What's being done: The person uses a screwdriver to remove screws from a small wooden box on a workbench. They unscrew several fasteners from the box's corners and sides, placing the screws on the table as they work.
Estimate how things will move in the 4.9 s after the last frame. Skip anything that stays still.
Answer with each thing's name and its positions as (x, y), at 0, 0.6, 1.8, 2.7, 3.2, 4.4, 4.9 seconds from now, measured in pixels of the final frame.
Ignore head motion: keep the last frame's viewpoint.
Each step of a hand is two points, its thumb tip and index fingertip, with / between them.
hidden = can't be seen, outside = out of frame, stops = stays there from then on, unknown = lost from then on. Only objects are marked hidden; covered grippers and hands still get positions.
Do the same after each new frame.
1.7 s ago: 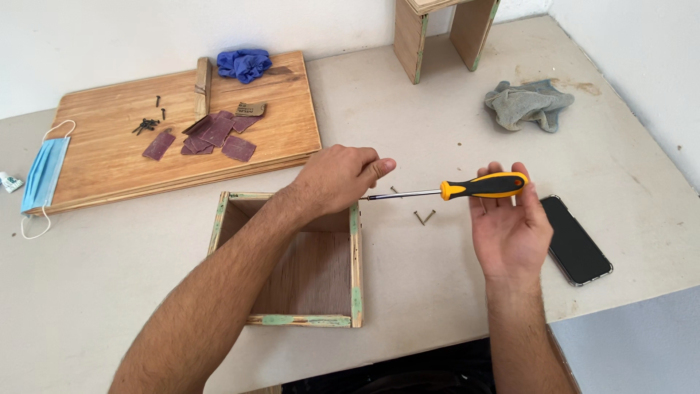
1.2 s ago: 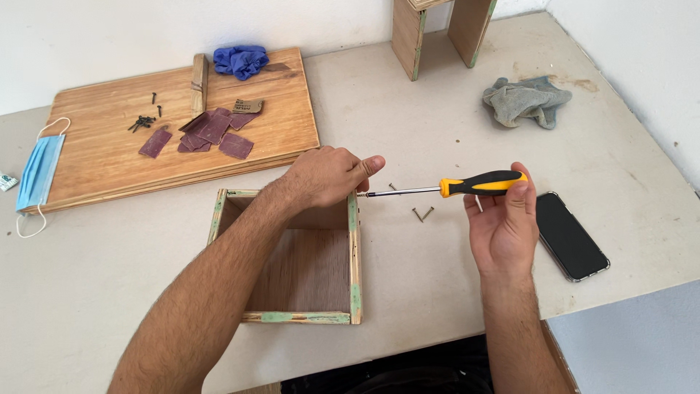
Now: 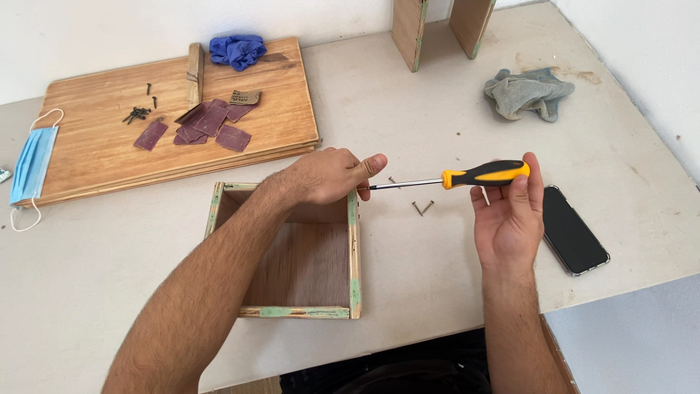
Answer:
yellow and black screwdriver: (467, 177) (468, 177) (469, 184) (473, 176) (483, 176) (535, 218) (455, 199)
small dark screw: (366, 188) (372, 188) hidden (376, 186) (381, 186) hidden (397, 182)
left hand: (386, 149)/(369, 200) (386, 172)/(370, 203) (377, 191)/(370, 192) (385, 204)/(376, 185) (393, 208)/(389, 185) (415, 176)/(426, 178) (361, 150)/(350, 178)
right hand: (527, 182)/(528, 158) (529, 182)/(527, 157) (524, 182)/(524, 159) (528, 182)/(539, 150) (546, 182)/(551, 153) (595, 217)/(584, 208) (505, 193)/(495, 185)

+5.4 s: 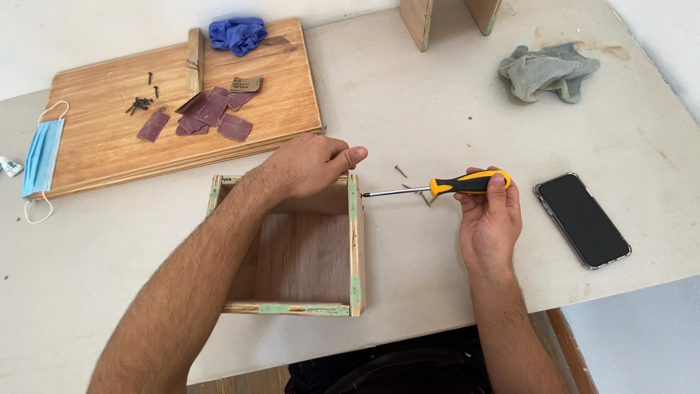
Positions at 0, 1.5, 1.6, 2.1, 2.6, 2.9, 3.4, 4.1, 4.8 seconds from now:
right hand: (503, 178)/(495, 171) (496, 187)/(492, 175) (499, 193)/(499, 172) (503, 187)/(501, 167) (507, 187)/(509, 163) (518, 186)/(512, 164) (510, 190)/(511, 172) (508, 193)/(507, 173) (515, 194)/(510, 171)

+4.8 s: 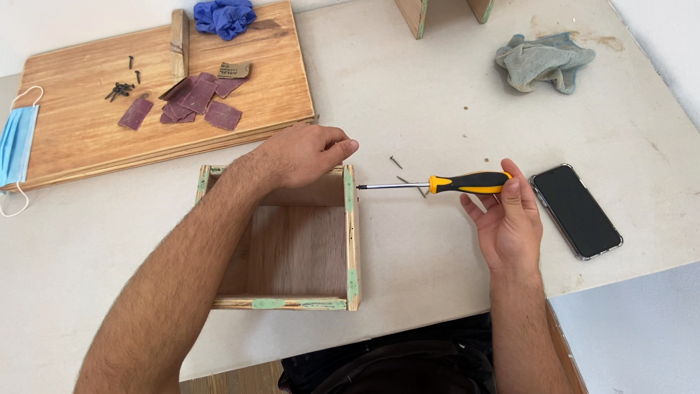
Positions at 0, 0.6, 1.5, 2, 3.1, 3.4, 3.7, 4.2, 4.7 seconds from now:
left hand: (355, 142)/(347, 155) (354, 141)/(348, 154) (355, 140)/(349, 153) (355, 141)/(349, 153) (356, 140)/(341, 161) (357, 149)/(343, 169) (357, 168)/(353, 174) stops

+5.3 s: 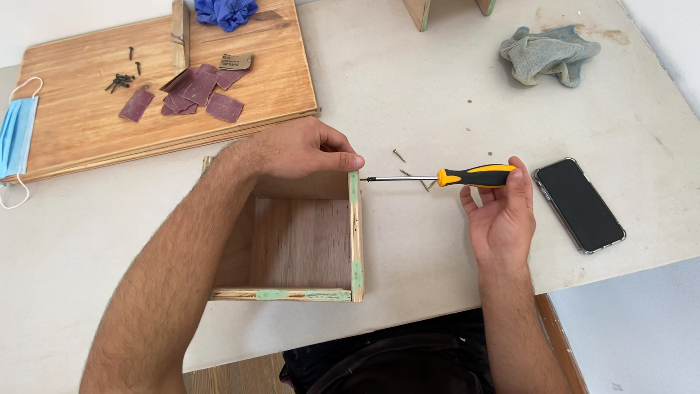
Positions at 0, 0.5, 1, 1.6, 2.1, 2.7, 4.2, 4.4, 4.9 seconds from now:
yellow and black screwdriver: (458, 176) (457, 177) (460, 176) (460, 178) (462, 178) (412, 175) (403, 181) (406, 186) (403, 182)
right hand: (520, 176)/(516, 159) (514, 177)/(513, 158) (518, 177)/(516, 158) (512, 179)/(513, 157) (501, 177)/(518, 157) (384, 187)/(383, 167) (376, 184)/(375, 178) (369, 190)/(373, 179) (375, 188)/(380, 183)

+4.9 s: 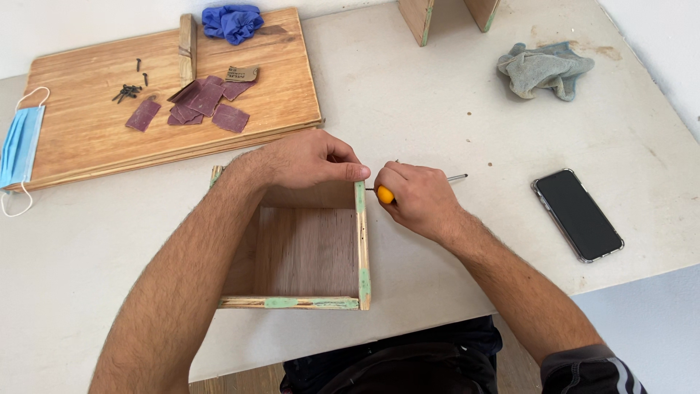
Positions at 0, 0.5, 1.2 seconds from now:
yellow and black screwdriver: (407, 189) (413, 193) (455, 188)
small dark screw: (370, 189) (373, 190) (410, 188)
right hand: (379, 195)/(385, 190) (380, 198)/(383, 187) (421, 189)/(422, 179)

